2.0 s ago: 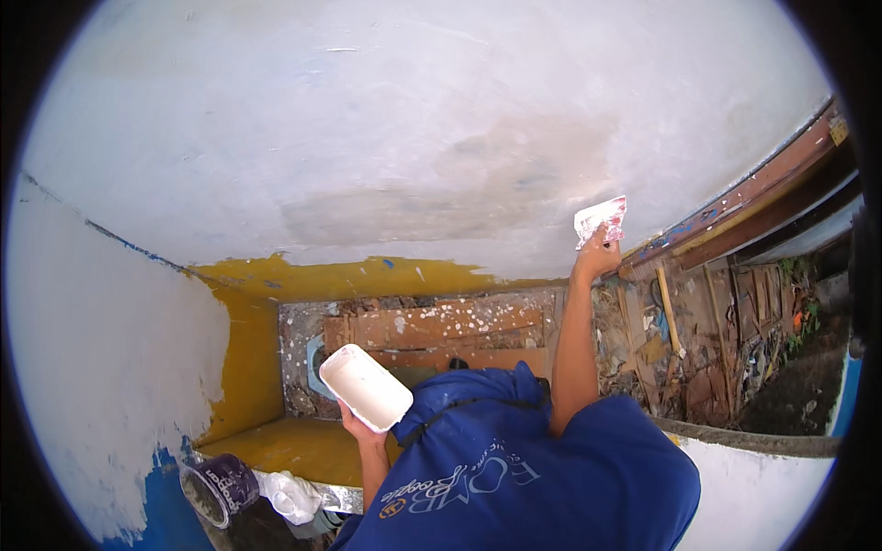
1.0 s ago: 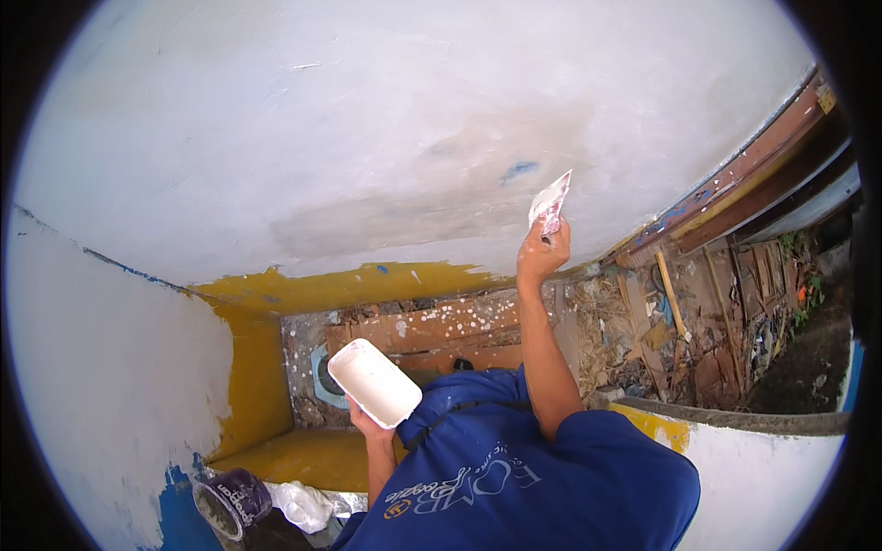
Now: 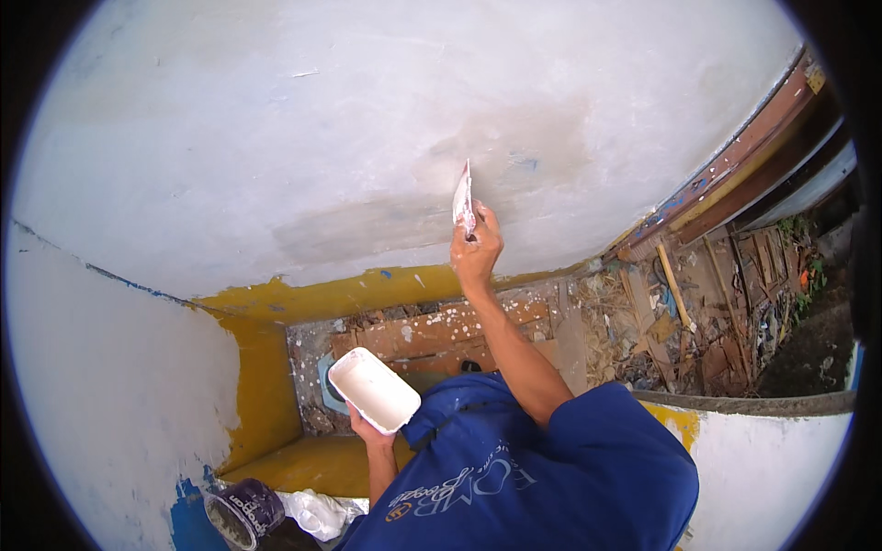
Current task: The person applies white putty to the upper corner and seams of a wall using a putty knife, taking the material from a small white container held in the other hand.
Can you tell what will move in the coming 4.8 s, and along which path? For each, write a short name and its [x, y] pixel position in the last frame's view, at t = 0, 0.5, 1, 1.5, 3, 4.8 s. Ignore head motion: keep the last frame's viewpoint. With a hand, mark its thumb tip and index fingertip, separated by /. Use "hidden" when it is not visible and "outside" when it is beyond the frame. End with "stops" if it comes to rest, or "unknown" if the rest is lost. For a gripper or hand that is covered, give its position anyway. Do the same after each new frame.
red putty knife: [464, 200] [456, 195] [436, 216] [477, 207] [533, 200] [448, 197]
right hand: [465, 220]/[472, 203] [457, 218]/[464, 197] [452, 235]/[457, 214] [477, 227]/[485, 207] [518, 216]/[529, 201] [454, 228]/[455, 202]

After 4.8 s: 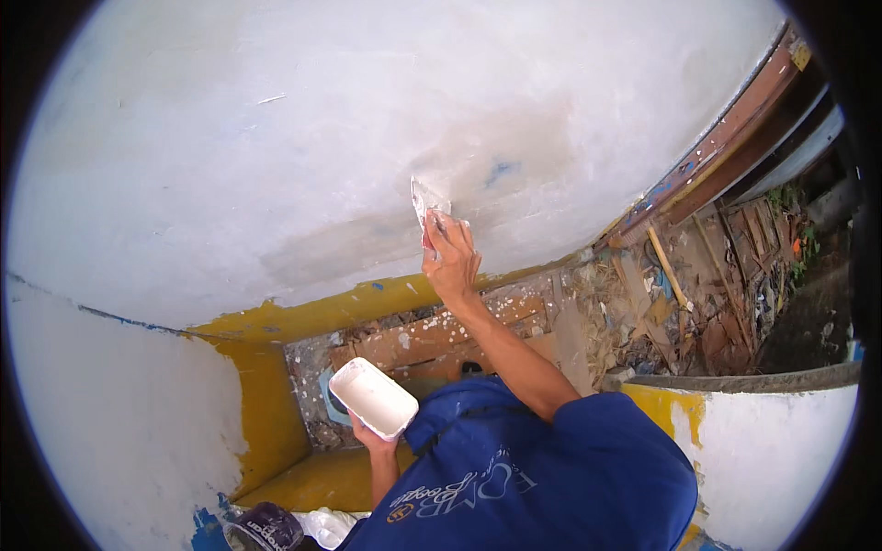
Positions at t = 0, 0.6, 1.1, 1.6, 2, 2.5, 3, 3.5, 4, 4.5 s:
red putty knife: [430, 208] [402, 249] [439, 230] [443, 198] [559, 185] [512, 208] [532, 220] [481, 219] [498, 238] [401, 230]
right hand: [439, 239]/[438, 212] [424, 268]/[424, 244] [447, 246]/[450, 227] [421, 224]/[436, 194] [542, 203]/[552, 186] [481, 227]/[492, 206] [516, 235]/[524, 219] [467, 237]/[476, 217] [495, 255]/[501, 235] [420, 259]/[415, 231]

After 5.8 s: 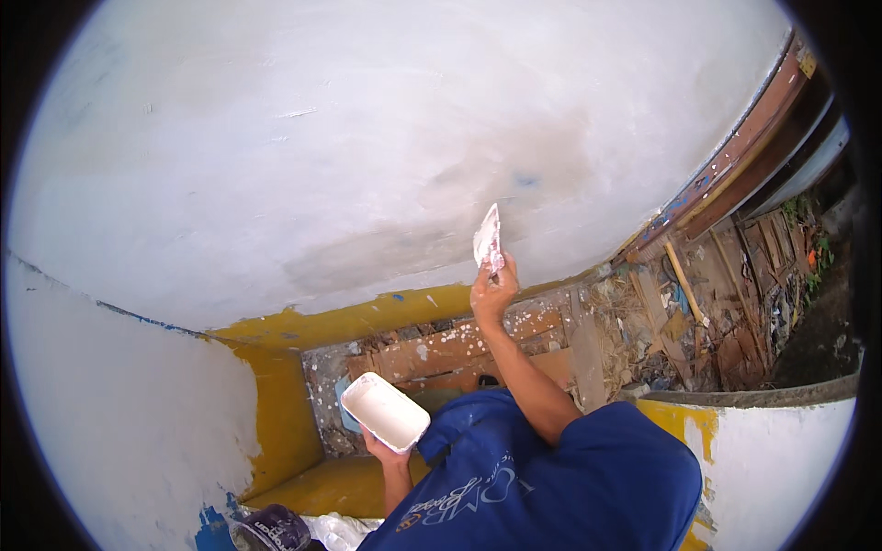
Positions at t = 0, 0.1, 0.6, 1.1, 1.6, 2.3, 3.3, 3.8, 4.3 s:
red putty knife: [488, 240] [556, 219] [570, 229] [499, 225] [498, 260] [483, 233] [466, 224] [535, 198] [461, 212]
right hand: [487, 261]/[492, 244] [524, 238]/[534, 223] [556, 246]/[565, 230] [483, 247]/[491, 227] [495, 274]/[498, 262] [486, 253]/[492, 236] [462, 252]/[473, 228] [528, 222]/[536, 203] [440, 239]/[454, 214]

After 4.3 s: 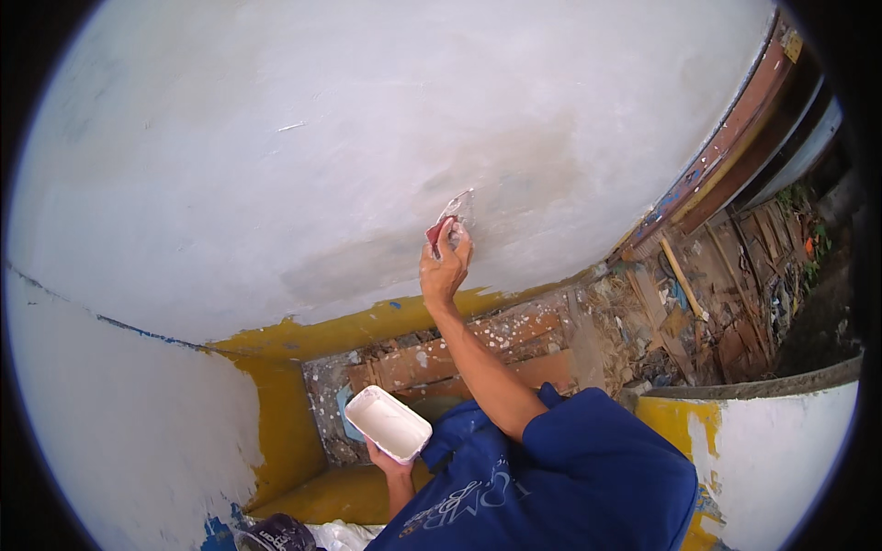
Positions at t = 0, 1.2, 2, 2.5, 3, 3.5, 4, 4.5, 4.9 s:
red putty knife: [451, 218] [479, 251] [472, 260] [512, 247] [481, 247] [483, 245] [468, 247] [503, 244] [537, 232]
right hand: [431, 246]/[444, 220] [476, 268]/[479, 252] [475, 278]/[475, 259] [508, 258]/[510, 259] [476, 266]/[482, 247] [476, 261]/[484, 244] [463, 268]/[474, 243] [499, 266]/[503, 243] [528, 248]/[536, 230]

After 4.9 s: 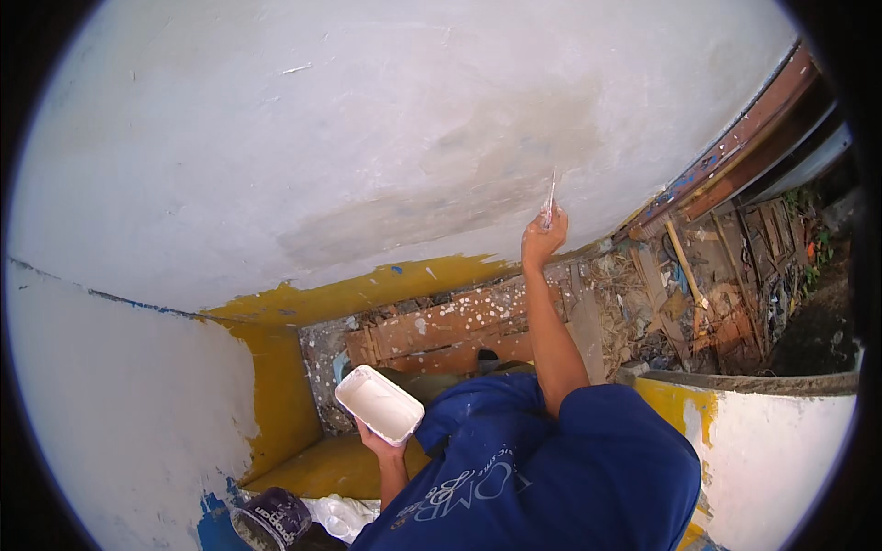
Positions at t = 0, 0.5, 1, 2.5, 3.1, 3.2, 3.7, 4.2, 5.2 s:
red putty knife: [550, 201] [498, 212] [449, 234] [526, 219] [532, 217] [515, 237] [501, 218] [498, 239] [522, 231]
right hand: [540, 217]/[549, 199] [493, 234]/[500, 211] [454, 256]/[457, 230] [532, 219]/[531, 215] [534, 226]/[535, 220] [521, 237]/[523, 231] [507, 227]/[510, 223] [505, 242]/[503, 238] [524, 233]/[527, 229]

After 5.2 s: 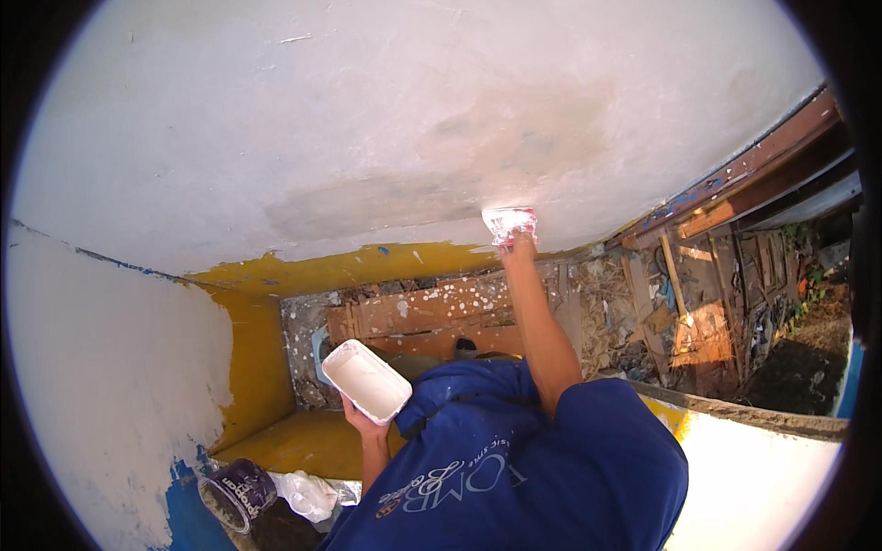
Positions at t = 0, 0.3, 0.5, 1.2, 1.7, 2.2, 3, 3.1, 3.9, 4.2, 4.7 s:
white rectangular putty container: hidden [367, 383] [367, 382] [368, 372] [368, 374] [367, 382] [368, 379] [367, 379] [388, 352] stops
red putty knife: [511, 226] [515, 204] [527, 222] [528, 219] [503, 222] [478, 230] [509, 214] [505, 231] [385, 333] [376, 341] [363, 337]
right hand: [513, 228]/[517, 224] [522, 215]/[522, 209] [534, 225]/[534, 220] [534, 224]/[533, 221] [512, 225]/[512, 220] [483, 237]/[485, 233] [513, 224]/[513, 218] [511, 241]/[513, 233] [402, 344]/[397, 332] [394, 354]/[392, 343] [381, 345]/[374, 322]

